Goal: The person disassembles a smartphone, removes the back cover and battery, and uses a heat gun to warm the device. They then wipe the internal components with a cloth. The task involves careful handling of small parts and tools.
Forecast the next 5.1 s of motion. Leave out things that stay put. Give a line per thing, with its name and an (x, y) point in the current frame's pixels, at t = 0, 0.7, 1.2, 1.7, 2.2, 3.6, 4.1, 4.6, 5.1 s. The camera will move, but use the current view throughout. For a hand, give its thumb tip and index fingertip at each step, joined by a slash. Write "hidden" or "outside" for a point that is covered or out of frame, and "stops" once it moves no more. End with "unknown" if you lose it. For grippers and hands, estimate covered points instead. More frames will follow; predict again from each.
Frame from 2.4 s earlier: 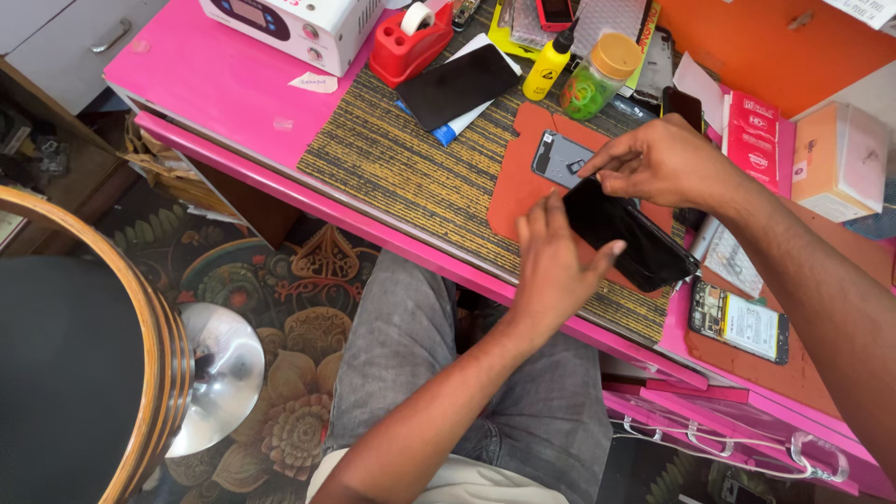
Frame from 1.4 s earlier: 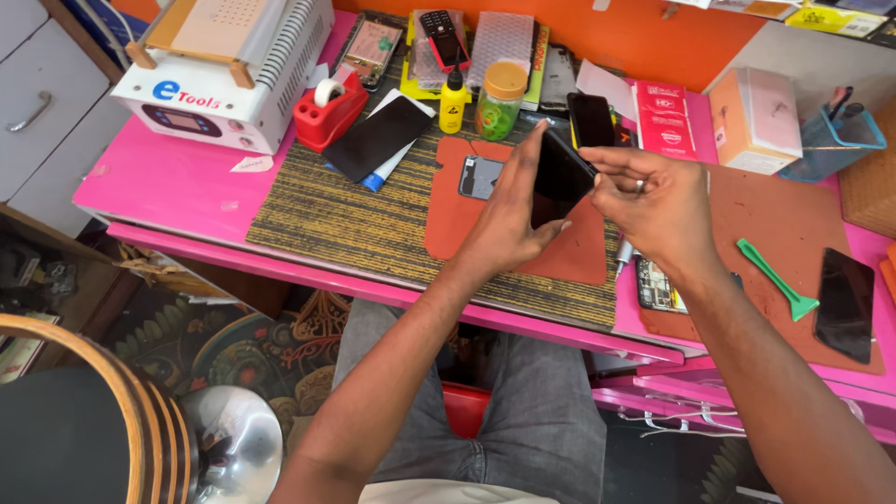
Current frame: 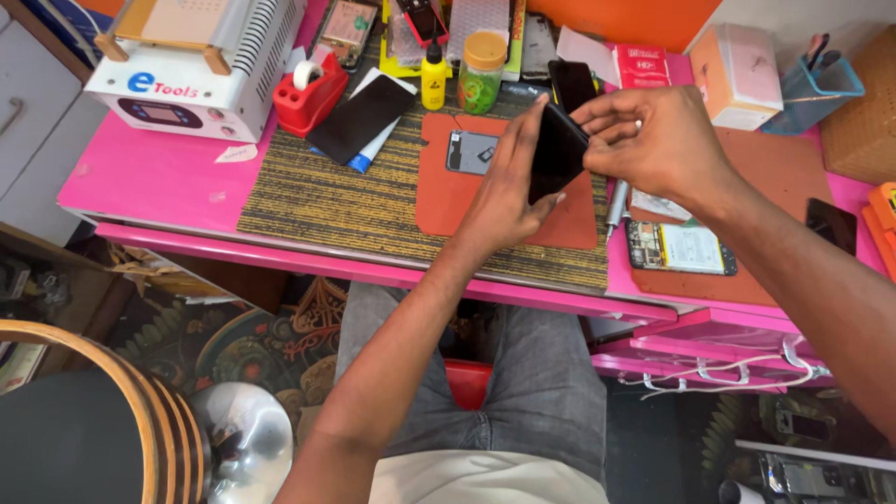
black smartphone with yellow-edged battery: (556, 151) (571, 164) (566, 165) (503, 179) (517, 186) stops
silver electric screwdriver: (617, 203) (617, 203) (617, 203) (623, 182) (667, 156) (595, 120) (602, 116) stops
left hand: (562, 199)/(541, 97) (565, 210)/(562, 116) (563, 211)/(554, 115) (463, 124)/(507, 88) (483, 130)/(529, 88) (481, 122)/(529, 104) stops
right hand: (593, 153)/(578, 124) (593, 158)/(585, 128) (586, 155)/(576, 130) (620, 178)/(657, 157) (670, 153)/(737, 97) (594, 125)/(642, 113) (604, 115)/(652, 110) (588, 109)/(639, 93) (594, 111)/(645, 101)

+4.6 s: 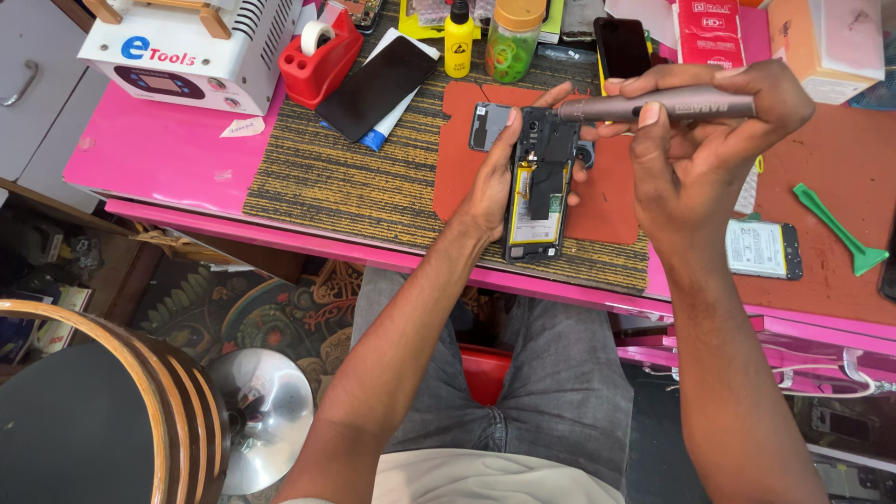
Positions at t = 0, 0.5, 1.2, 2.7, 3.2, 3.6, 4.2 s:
black smartphone with yellow-edged battery: (540, 183) (539, 183) (539, 184) (521, 172) (520, 168) (520, 172) (517, 164)
black plastic phone midframe: (545, 165) (543, 165) (544, 165) (531, 159) (551, 144) (531, 148) (525, 146)
silver electric screwdriver: (658, 108) (657, 113) (653, 112) (646, 178) stops
left hand: (507, 107)/(565, 84) (508, 107)/(565, 83) (506, 108)/(563, 84) (503, 110)/(516, 89) (464, 109)/(505, 77) (459, 110)/(505, 76) (455, 111)/(501, 76)
right hand: (643, 101)/(718, 86) (651, 105)/(725, 97) (649, 103)/(723, 94) (610, 210)/(614, 183) (577, 204)/(586, 201) (536, 230)/(544, 221) (509, 258)/(517, 243)

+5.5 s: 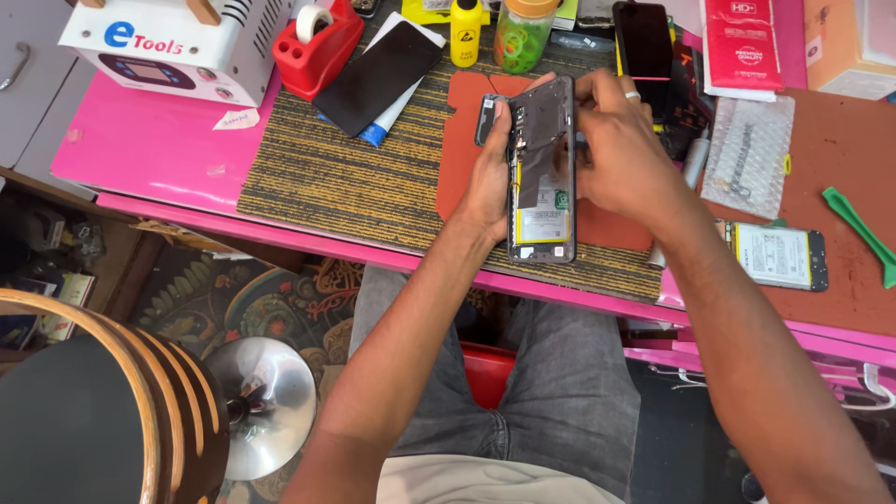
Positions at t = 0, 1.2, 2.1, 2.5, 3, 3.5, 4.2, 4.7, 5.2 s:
black smartphone with yellow-edged battery: (539, 175) (506, 184) (492, 187) (489, 186) (487, 185) (465, 178) (428, 209) (425, 219) (426, 221)
black plastic phone midframe: (543, 157) (617, 91) (577, 127) (567, 126) (550, 128) (560, 123) (540, 183) (543, 195) (543, 195)
left hand: (501, 98)/(553, 75) (450, 110)/(500, 87) (435, 113)/(490, 90) (425, 115)/(484, 90) (423, 118)/(479, 89) (379, 130)/(434, 82) (349, 150)/(407, 117) (351, 158)/(413, 127) (353, 162)/(413, 130)
right hand: (558, 161)/(565, 125) (606, 117)/(615, 109) (567, 161)/(574, 153) (535, 149)/(550, 104) (531, 161)/(531, 107) (545, 166)/(550, 62) (531, 231)/(531, 118) (587, 182)/(588, 165) (582, 178)/(580, 170)

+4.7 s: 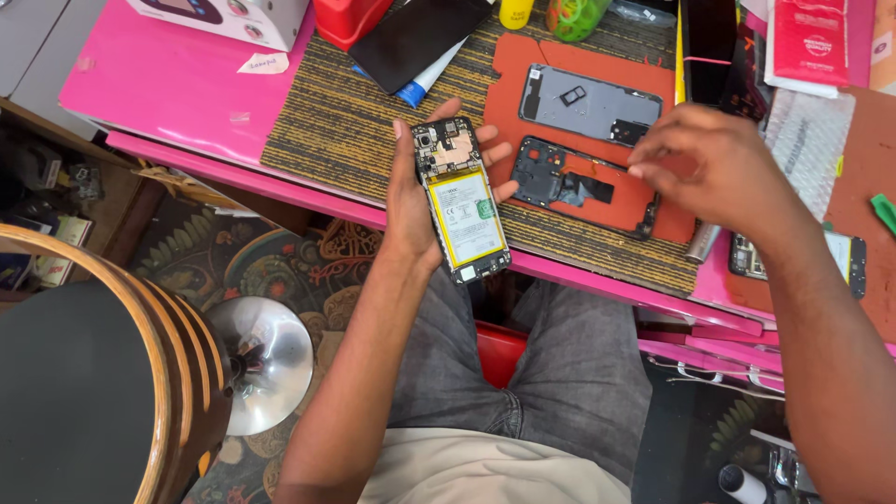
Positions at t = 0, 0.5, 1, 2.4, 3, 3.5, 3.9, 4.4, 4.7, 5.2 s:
black smartphone with yellow-edged battery: (461, 199) (461, 201) (459, 201) (457, 206) (458, 207) (504, 183) (585, 133) (589, 111) stops
grey phone back cover with SIM tray: (591, 106) (591, 106) (588, 106) (595, 188) (591, 172) (609, 78) (666, 77) stops
left hand: (391, 125)/(457, 98) (392, 129)/(457, 102) (386, 132)/(451, 100) (384, 135)/(448, 105) (383, 136)/(448, 104) (425, 113)/(486, 78) (532, 42)/(595, 17) outside outside outside
right hand: (636, 175)/(638, 157) (629, 171)/(626, 163) (617, 141)/(630, 70) (622, 243)/(631, 146) (614, 221)/(618, 125) (623, 134)/(634, 38) (650, 107)/(664, 75) (627, 101)/(640, 82) (621, 96)/(626, 81) (616, 85)/(623, 70)

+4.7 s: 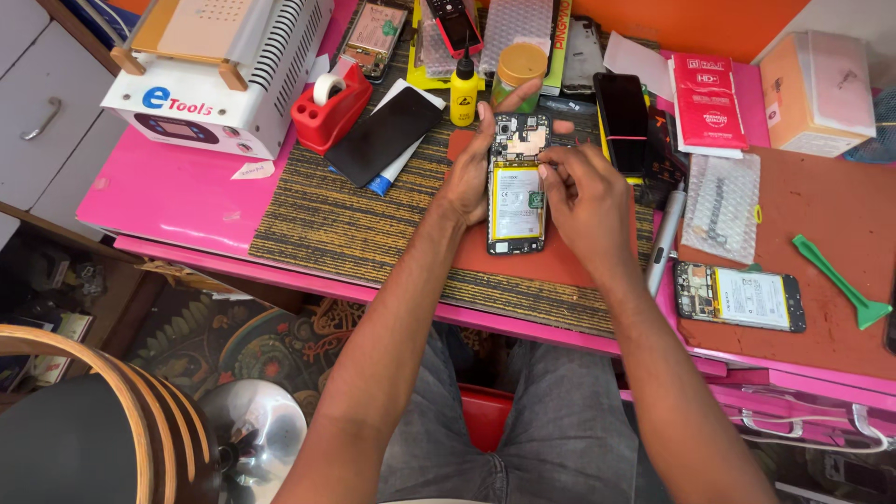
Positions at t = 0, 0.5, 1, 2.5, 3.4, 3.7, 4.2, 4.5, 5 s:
black smartphone with yellow-edged battery: (518, 183) (517, 182) (517, 182) (515, 180) (516, 182) (518, 183) (519, 183) (538, 171) (533, 179)
left hand: (478, 105)/(534, 82) (477, 104)/(533, 80) (473, 107)/(528, 82) (469, 107)/(525, 82) (470, 108)/(525, 85) (476, 109)/(538, 87) (470, 107)/(535, 84) (494, 114)/(575, 134) (496, 116)/(573, 155)
right hand: (543, 171)/(545, 160) (541, 162)/(544, 150) (544, 183)/(552, 166) (529, 204)/(538, 201) (532, 204)/(544, 203) (553, 207)/(559, 204) (531, 195)/(547, 201) (548, 188)/(559, 194) (567, 192)/(567, 215)

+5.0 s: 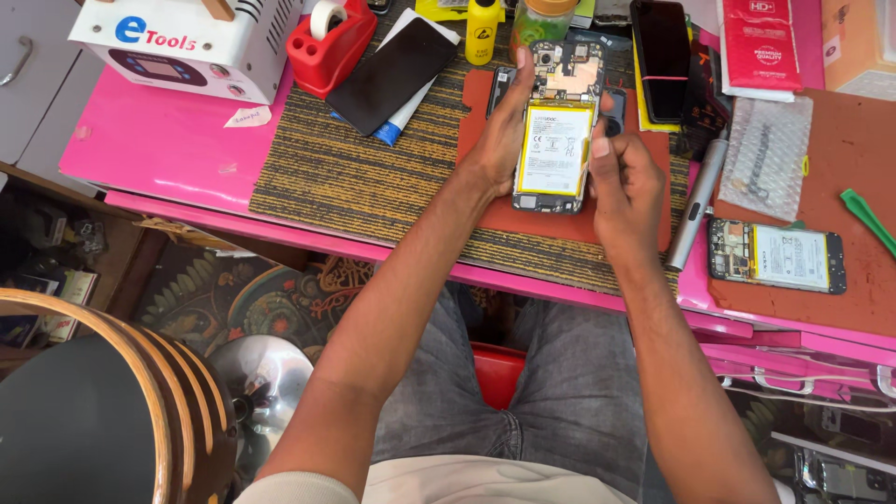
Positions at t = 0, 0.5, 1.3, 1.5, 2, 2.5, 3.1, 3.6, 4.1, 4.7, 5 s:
black smartphone with yellow-edged battery: (559, 127) (561, 127) (556, 130) (555, 126) (561, 128) (561, 130) (547, 112) (552, 100) (552, 93) (556, 102) (556, 101)
left hand: (519, 51)/(606, 99) (524, 61)/(601, 97) (511, 55)/(598, 92) (509, 55)/(600, 97) (572, 109)/(601, 101) (566, 145)/(602, 106) (579, 130)/(586, 77) (584, 125)/(576, 84) (587, 115)/(531, 59) (570, 125)/(534, 56) (573, 113)/(533, 52)
right hand: (596, 142)/(594, 169) (577, 135)/(599, 151) (627, 146)/(605, 166) (602, 143)/(607, 142) (591, 132)/(601, 135) (598, 132)/(601, 131) (580, 156)/(596, 151) (587, 138)/(597, 135) (589, 128)/(601, 128) (626, 137)/(625, 139) (583, 151)/(599, 148)

